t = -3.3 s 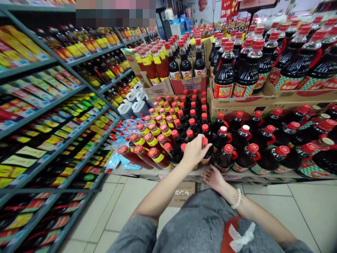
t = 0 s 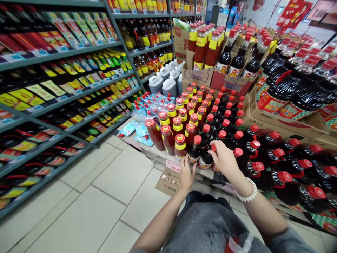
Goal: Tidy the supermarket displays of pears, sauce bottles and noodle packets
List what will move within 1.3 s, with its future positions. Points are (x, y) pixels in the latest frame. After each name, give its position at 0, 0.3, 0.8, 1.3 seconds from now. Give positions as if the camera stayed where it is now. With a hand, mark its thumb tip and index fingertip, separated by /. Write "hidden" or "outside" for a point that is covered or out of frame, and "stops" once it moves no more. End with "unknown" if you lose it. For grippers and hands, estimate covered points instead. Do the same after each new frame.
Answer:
dark soy sauce bottle with red cap: (194, 152) (194, 152) (202, 152) (202, 153)
left hand: (195, 163)/(188, 155) (195, 163)/(188, 155) (198, 147)/(198, 136) (202, 144)/(200, 135)
right hand: (209, 151)/(208, 146) (233, 145)/(234, 137) (230, 153)/(237, 154) (231, 154)/(237, 152)

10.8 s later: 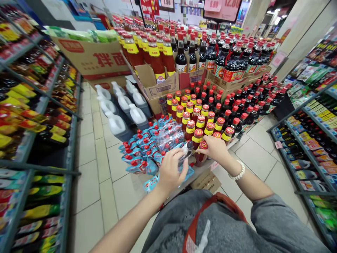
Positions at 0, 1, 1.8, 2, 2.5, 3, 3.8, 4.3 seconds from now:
red sauce bottle with yellow neck label: (187, 152) (187, 152) (200, 155) (199, 155) (200, 154) (199, 155) (204, 150) (204, 150)
red sauce bottle with yellow neck label: (202, 151) (216, 144) stops
right hand: (198, 149)/(204, 143) (225, 150)/(224, 148) (212, 142)/(221, 138) (212, 140)/(218, 138) (211, 140)/(216, 135) (214, 144)/(213, 136) (218, 151)/(224, 144) (218, 153)/(222, 146)

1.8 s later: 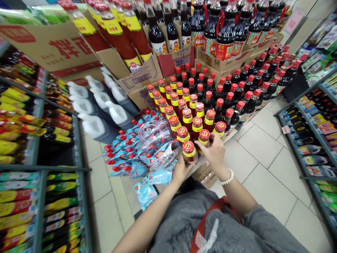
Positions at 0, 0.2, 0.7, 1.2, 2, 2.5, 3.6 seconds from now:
left hand: (194, 163)/(187, 155) (194, 164)/(187, 156) (189, 165)/(185, 158) (189, 164)/(186, 158) (188, 179)/(188, 170) (209, 156)/(216, 147) (193, 150)/(193, 141)
right hand: (198, 142)/(209, 136) (198, 140)/(206, 137) (196, 141)/(202, 133) (199, 145)/(197, 136) (211, 148)/(218, 140) (211, 150)/(216, 141) (210, 160)/(212, 153)

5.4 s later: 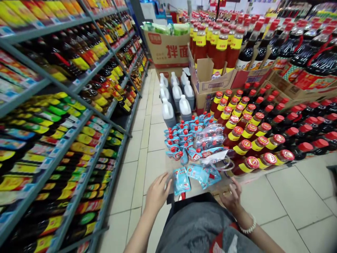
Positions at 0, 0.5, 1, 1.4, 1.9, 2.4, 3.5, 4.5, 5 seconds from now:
blue spouted sauce pouch: (182, 181) (182, 181) (181, 185) (176, 181) (167, 170) (168, 167) (169, 162) stops
blue spouted sauce pouch: (197, 174) (197, 174) (195, 174) (196, 174) (195, 172) (191, 178) (181, 179) (171, 172) (170, 169)
blue spouted sauce pouch: (194, 155) (194, 155) (194, 155) (194, 155) (194, 155) (194, 155) (194, 155) (187, 159) (181, 184)
left hand: (170, 180)/(170, 174) (163, 189)/(170, 179) (173, 197)/(183, 177) (167, 191)/(178, 178) (159, 168)/(163, 172) (162, 168)/(163, 170) (161, 173)/(162, 167) (164, 175)/(165, 175) (165, 172)/(166, 171)

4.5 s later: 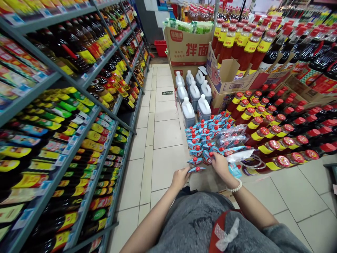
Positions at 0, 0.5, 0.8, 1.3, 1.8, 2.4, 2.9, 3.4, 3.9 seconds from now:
blue spouted sauce pouch: (210, 157) (210, 181) (199, 176) stops
blue spouted sauce pouch: (235, 171) (235, 171) (235, 171) (235, 171) (231, 173) (234, 180) (225, 199) (224, 202) (218, 196)
left hand: (190, 172)/(190, 172) (191, 169)/(191, 168) (186, 175)/(186, 175) (192, 180)/(195, 174) (192, 180)/(193, 174) (184, 184)/(183, 185) (213, 194)/(212, 192) (209, 197)/(211, 198) (198, 186)/(202, 182)
right hand: (213, 158)/(212, 155) (217, 177)/(210, 177) (206, 174)/(200, 174) (207, 175)/(204, 171) (222, 178)/(232, 168) (228, 182)/(229, 182) (233, 209)/(223, 200) (222, 209)/(219, 197) (214, 188)/(214, 190)

